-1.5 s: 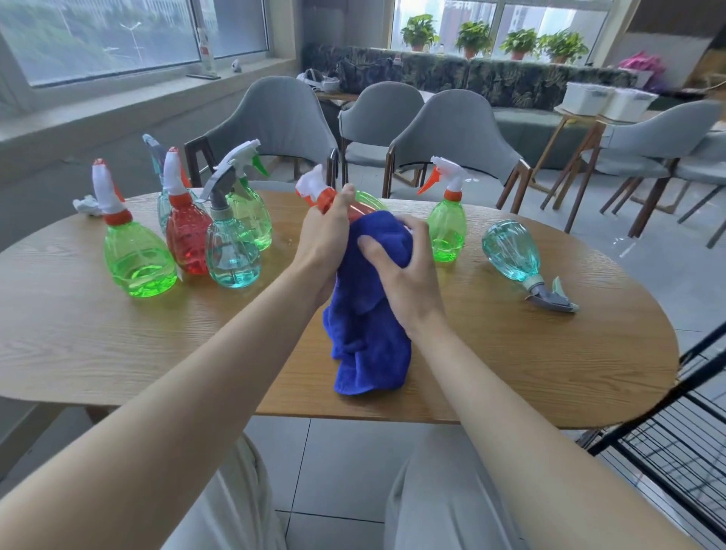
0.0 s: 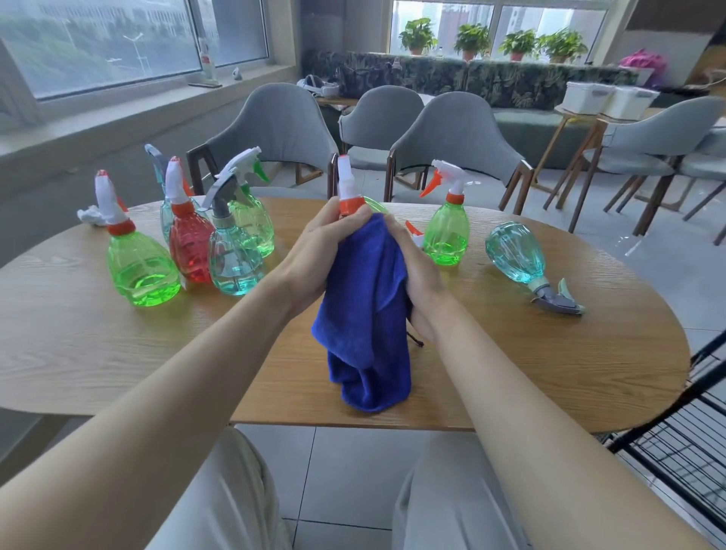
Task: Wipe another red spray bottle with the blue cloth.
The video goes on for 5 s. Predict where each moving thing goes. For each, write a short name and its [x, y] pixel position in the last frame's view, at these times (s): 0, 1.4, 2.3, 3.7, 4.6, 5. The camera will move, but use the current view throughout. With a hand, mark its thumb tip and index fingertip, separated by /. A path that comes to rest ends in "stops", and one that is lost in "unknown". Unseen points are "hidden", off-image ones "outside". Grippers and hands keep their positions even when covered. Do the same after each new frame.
red spray bottle: [354, 211] [333, 229] [341, 234] [338, 237] [338, 253] [334, 277]
blue cloth: [365, 312] [358, 320] [358, 328] [351, 332] [351, 333] [371, 311]
left hand: [368, 212]/[373, 217] [290, 206]/[310, 214] [310, 203]/[325, 217] [332, 208]/[330, 218] [337, 218]/[334, 230] [343, 235]/[333, 245]
right hand: [384, 220]/[360, 235] [377, 247]/[364, 244] [383, 238]/[356, 262] [371, 235]/[362, 262] [361, 248]/[372, 265] [390, 215]/[384, 225]

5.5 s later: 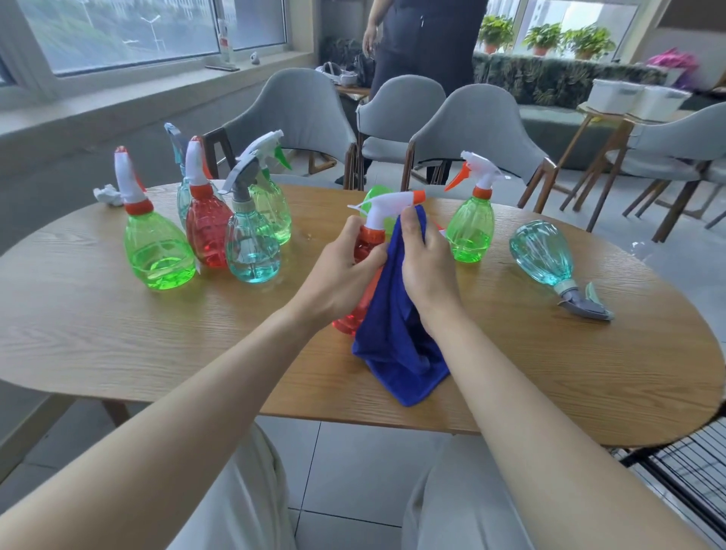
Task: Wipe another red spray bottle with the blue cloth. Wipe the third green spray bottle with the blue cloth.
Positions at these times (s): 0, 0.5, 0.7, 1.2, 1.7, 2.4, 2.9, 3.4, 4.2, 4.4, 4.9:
red spray bottle: [363, 284] [362, 261] [368, 271] [369, 294] [375, 287] [360, 281] [334, 262] [317, 235] [300, 219] stops
blue cloth: [398, 320] [397, 314] [410, 302] [414, 315] [418, 306] [407, 306] [384, 326] [370, 328] [386, 324] [395, 322] [399, 296]
left hand: [385, 243]/[375, 248] [381, 244]/[369, 247] [385, 244]/[375, 246] [391, 250]/[395, 241] [404, 249]/[408, 223] [380, 251]/[366, 256] [349, 257]/[329, 234] [329, 260]/[293, 227] [382, 252]/[366, 271] [421, 274]/[406, 263] [400, 231]/[378, 220]
right hand: [407, 208]/[391, 240] [447, 200]/[421, 214] [443, 181]/[422, 191] [354, 200]/[374, 204] [383, 180]/[409, 212] [421, 173]/[408, 208] [382, 223]/[393, 260] [347, 244]/[369, 271] [406, 240]/[393, 267] [441, 225]/[416, 248] [435, 254]/[432, 252]

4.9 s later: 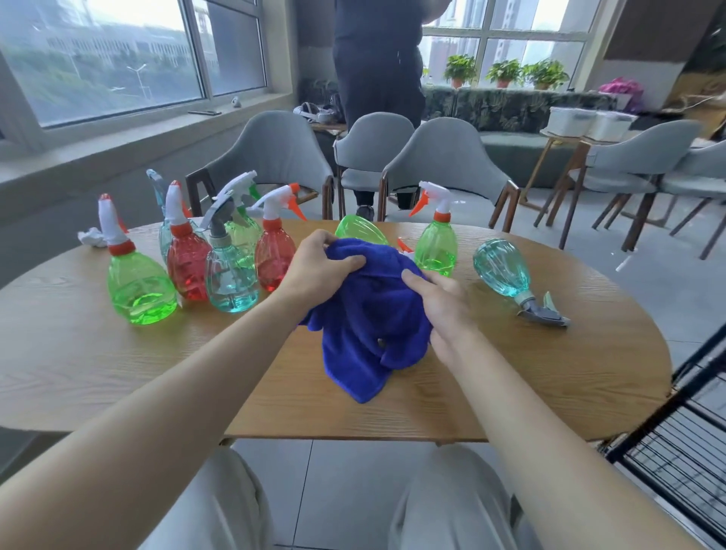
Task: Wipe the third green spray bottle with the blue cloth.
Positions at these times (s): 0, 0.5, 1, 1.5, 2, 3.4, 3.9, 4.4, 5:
blue cloth: [369, 315] [375, 329] [386, 308] [387, 309] [387, 306] [363, 224] [370, 252] [386, 270] [378, 282]
green spray bottle: [365, 231] [365, 231] [365, 231] [365, 231] [360, 241] [347, 225] [328, 230] [342, 226] [337, 221]
left hand: [364, 256]/[345, 246] [388, 262]/[404, 265] [356, 270]/[363, 245] [357, 262]/[376, 222] [369, 281]/[352, 240] [327, 225]/[337, 224] [330, 255]/[339, 258] [348, 251]/[358, 264] [357, 256]/[350, 249]
right hand: [398, 274]/[396, 273] [390, 269]/[386, 269] [405, 268]/[403, 254] [411, 269]/[407, 262] [408, 267]/[404, 259] [355, 232]/[346, 213] [358, 249]/[356, 226] [378, 245]/[383, 238] [372, 254]/[382, 259]

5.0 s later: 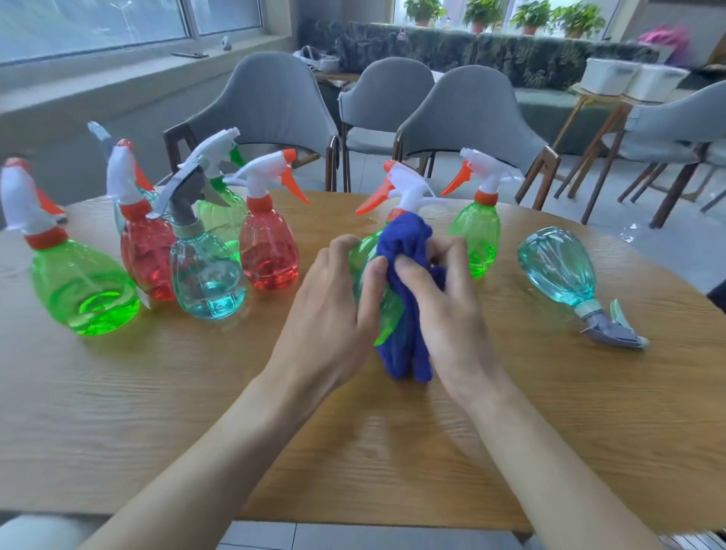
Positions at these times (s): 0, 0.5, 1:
blue cloth: [406, 297] [426, 305] [399, 308]
green spray bottle: [381, 272] [401, 274] [373, 268]
left hand: [379, 262]/[366, 247] [409, 292]/[380, 249] [372, 253]/[361, 247]
right hand: [400, 257]/[412, 264] [445, 237]/[442, 253] [391, 268]/[408, 281]

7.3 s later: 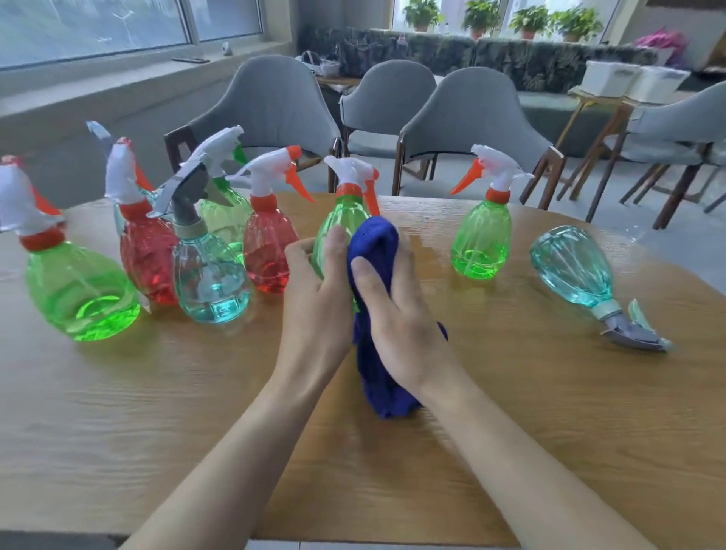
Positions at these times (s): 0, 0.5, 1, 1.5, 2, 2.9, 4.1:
blue cloth: [370, 323] [382, 323] [393, 316] [405, 314] [413, 316] [453, 330] [437, 331]
green spray bottle: [343, 236] [356, 245] [364, 249] [378, 249] [377, 254] [415, 281] [400, 270]
left hand: [340, 217]/[345, 238] [361, 235]/[364, 250] [360, 234]/[365, 253] [372, 240]/[372, 250] [338, 242]/[383, 244] [387, 252]/[428, 268] [374, 256]/[404, 255]
right hand: [357, 260]/[370, 226] [372, 268]/[384, 236] [387, 253]/[387, 227] [400, 244]/[397, 219] [417, 244]/[396, 236] [468, 220]/[400, 248] [439, 241]/[403, 247]

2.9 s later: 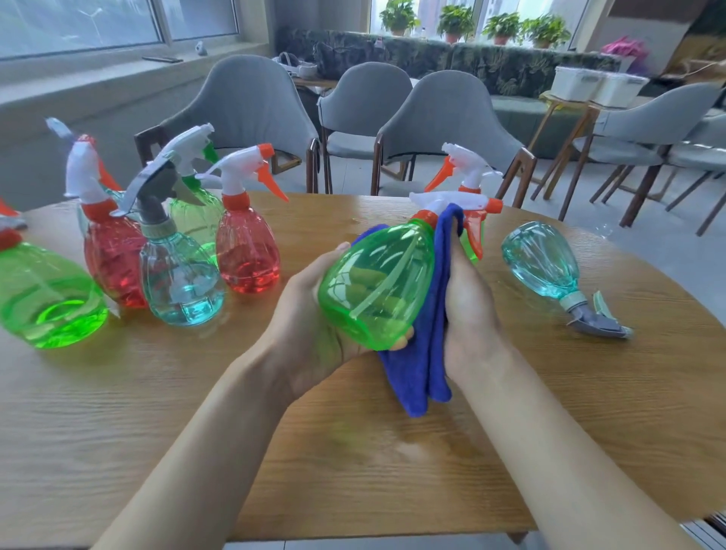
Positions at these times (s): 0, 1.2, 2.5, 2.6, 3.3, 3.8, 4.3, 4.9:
blue cloth: [427, 323] [412, 325] [416, 349] [407, 349] [368, 346] [327, 290] [352, 267] [391, 274]
green spray bottle: [388, 276] [373, 266] [402, 256] [400, 259] [404, 258] [366, 288] [379, 294] [391, 325]
left hand: [359, 248]/[400, 262] [347, 252]/[377, 251] [394, 258]/[378, 203] [389, 247]/[377, 203] [349, 250]/[331, 291] [308, 227]/[319, 218] [353, 239]/[359, 207] [426, 314]/[427, 286]
right hand: [437, 215]/[374, 244] [411, 236]/[377, 244] [430, 221]/[378, 235] [421, 230]/[380, 240] [418, 248]/[396, 240] [380, 276]/[365, 260] [371, 264]/[381, 251] [408, 264]/[380, 262]

